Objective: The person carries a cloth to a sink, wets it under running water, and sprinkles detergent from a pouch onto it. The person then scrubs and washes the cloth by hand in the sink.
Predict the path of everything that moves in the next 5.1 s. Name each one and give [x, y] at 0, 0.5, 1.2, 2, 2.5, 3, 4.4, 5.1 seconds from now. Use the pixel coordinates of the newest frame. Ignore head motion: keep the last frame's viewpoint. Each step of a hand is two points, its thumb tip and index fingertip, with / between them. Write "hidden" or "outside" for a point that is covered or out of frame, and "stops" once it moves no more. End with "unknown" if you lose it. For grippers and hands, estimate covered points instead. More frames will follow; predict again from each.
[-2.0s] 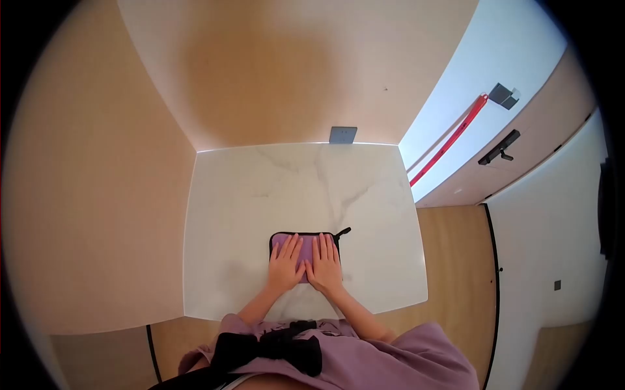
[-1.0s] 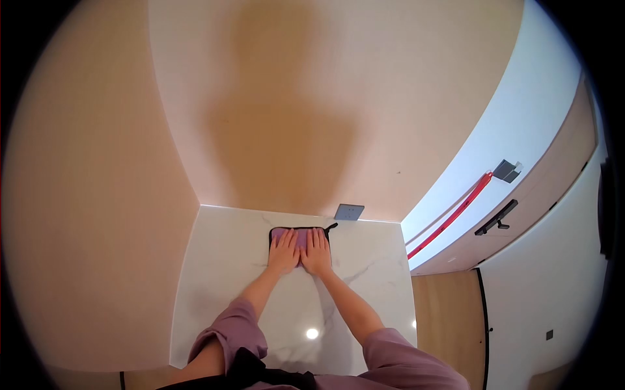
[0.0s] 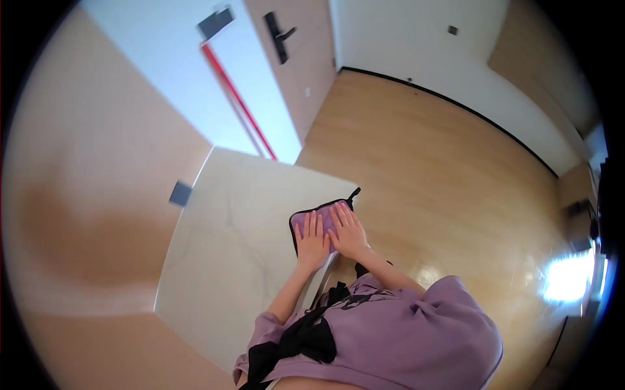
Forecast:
purple and dark gray cleaning cloth: [323, 223] [327, 180] [402, 171] [501, 202] [538, 249] [549, 244] hidden hidden
left hand: [327, 235]/[318, 216] [337, 181]/[334, 177] [407, 161]/[402, 164] [507, 180]/[510, 188] [557, 126]/[558, 133] [579, 142]/[579, 144] unknown
right hand: [331, 231]/[334, 208] [338, 186]/[340, 188] [415, 158]/[411, 166] [504, 220]/[499, 220] [543, 260]/[541, 256] [554, 249]/[550, 249] unknown

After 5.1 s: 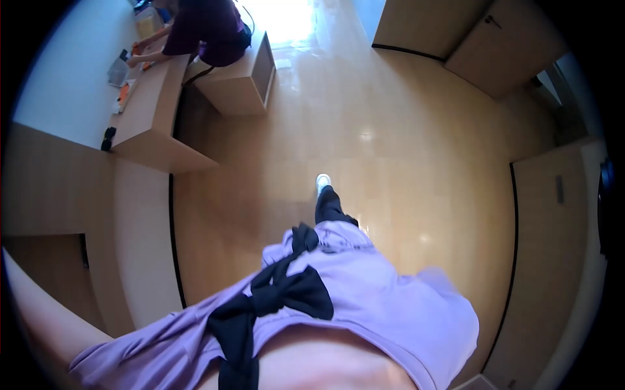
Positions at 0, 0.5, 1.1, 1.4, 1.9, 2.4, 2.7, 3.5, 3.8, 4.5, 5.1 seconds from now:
purple and dark gray cleaning cloth: hidden [347, 53] outside outside outside outside outside outside outside stops
left hand: outside [293, 17]/[296, 24] outside outside outside outside outside outside outside stops
right hand: [389, 249]/[383, 255] [356, 52]/[358, 58] [380, 89]/[377, 99] [359, 38]/[359, 45] outside outside outside outside outside outside outside

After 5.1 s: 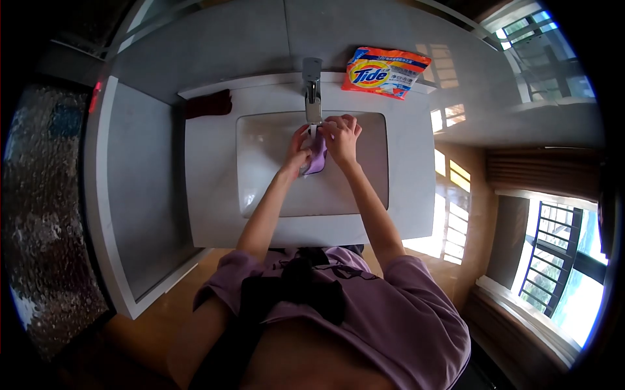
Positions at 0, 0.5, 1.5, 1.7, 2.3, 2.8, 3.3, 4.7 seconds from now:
purple and dark gray cleaning cloth: [315, 153] [315, 149] [319, 149] [319, 145] [320, 166] [317, 160] [316, 139] [321, 142]
left hand: [312, 144]/[310, 131] [311, 140]/[309, 137] [299, 139]/[296, 133] [299, 133]/[295, 133] [313, 138]/[324, 139] [311, 140]/[319, 139] [302, 151]/[307, 151] [312, 138]/[307, 149]
right hand: [325, 128]/[325, 124] [323, 136]/[323, 133] [335, 135]/[339, 129] [339, 143]/[347, 140] [309, 128]/[313, 134] [314, 124]/[318, 129] [331, 115]/[323, 119] [328, 138]/[340, 118]

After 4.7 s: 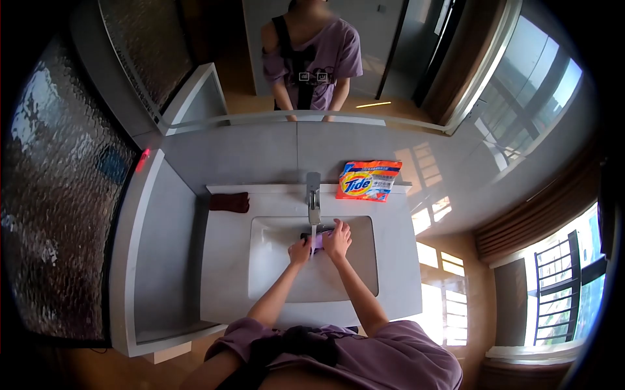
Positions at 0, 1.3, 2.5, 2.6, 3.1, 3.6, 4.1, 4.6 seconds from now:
purple and dark gray cleaning cloth: [319, 241] [312, 277] [322, 272] [325, 275] [319, 267] [322, 267] [320, 260] [309, 273]
left hand: [312, 238]/[308, 248] [309, 259]/[308, 262] [320, 289]/[329, 281] [313, 282]/[321, 277] [316, 264]/[311, 268] [313, 273]/[320, 269] [331, 269]/[331, 262] [329, 270]/[322, 267]
right hand: [325, 237]/[334, 221] [319, 274]/[319, 267] [324, 274]/[320, 265] [326, 277]/[321, 266] [328, 259]/[325, 252] [324, 265]/[317, 254] [327, 240]/[319, 232] [327, 256]/[318, 247]

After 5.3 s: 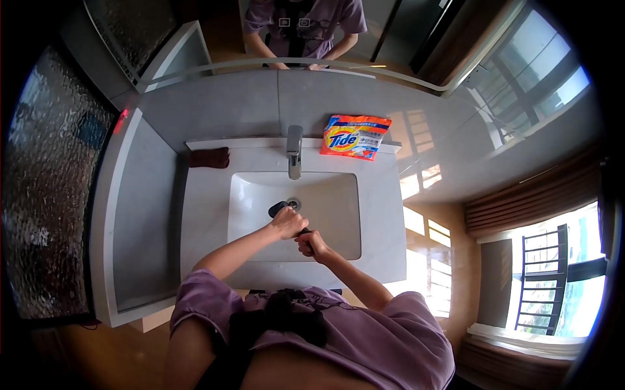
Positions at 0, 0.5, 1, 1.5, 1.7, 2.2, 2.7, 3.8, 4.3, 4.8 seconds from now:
purple and dark gray cleaning cloth: [296, 225] [305, 219] [302, 208] [305, 215] [305, 214] [297, 216] [304, 210] [319, 211] [303, 226] [300, 214]
left hand: [299, 229]/[297, 225] [310, 216]/[302, 211] [303, 210]/[303, 207] [312, 224]/[307, 226] [300, 223]/[295, 222] [296, 217]/[291, 214] [308, 208]/[305, 203] [314, 204]/[325, 220] [293, 233]/[289, 227] [303, 212]/[299, 211]
right hand: [298, 238]/[307, 242] [311, 218]/[318, 228] [328, 211]/[309, 206] [318, 205]/[313, 197] [321, 212]/[318, 205] [294, 224]/[305, 232] [314, 200]/[322, 213] [329, 192]/[326, 182] [313, 229]/[316, 227] [303, 221]/[311, 229]

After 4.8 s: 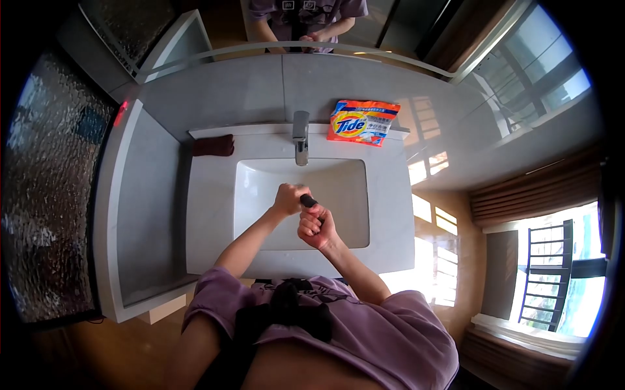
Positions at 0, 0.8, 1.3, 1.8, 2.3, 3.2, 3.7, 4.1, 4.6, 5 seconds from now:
purple and dark gray cleaning cloth: [308, 202] [310, 213] [277, 217] [245, 232] [254, 236] [287, 220] [286, 222] [295, 213] [293, 220] [289, 215]
left hand: [310, 199]/[306, 198] [294, 213]/[298, 207] [273, 227]/[270, 224] [241, 247]/[239, 244] [249, 251]/[246, 247] [293, 230]/[288, 219] [289, 222]/[281, 214] [282, 218]/[274, 208] [265, 204]/[262, 202] [254, 201]/[250, 199]
right hand: [311, 209]/[320, 217] [317, 217]/[316, 210] [300, 218]/[306, 205] [298, 205]/[301, 193] [300, 202]/[303, 200] [295, 218]/[293, 212] [303, 209]/[297, 206] [318, 199]/[316, 192] [313, 236]/[318, 225] [336, 217]/[334, 212]

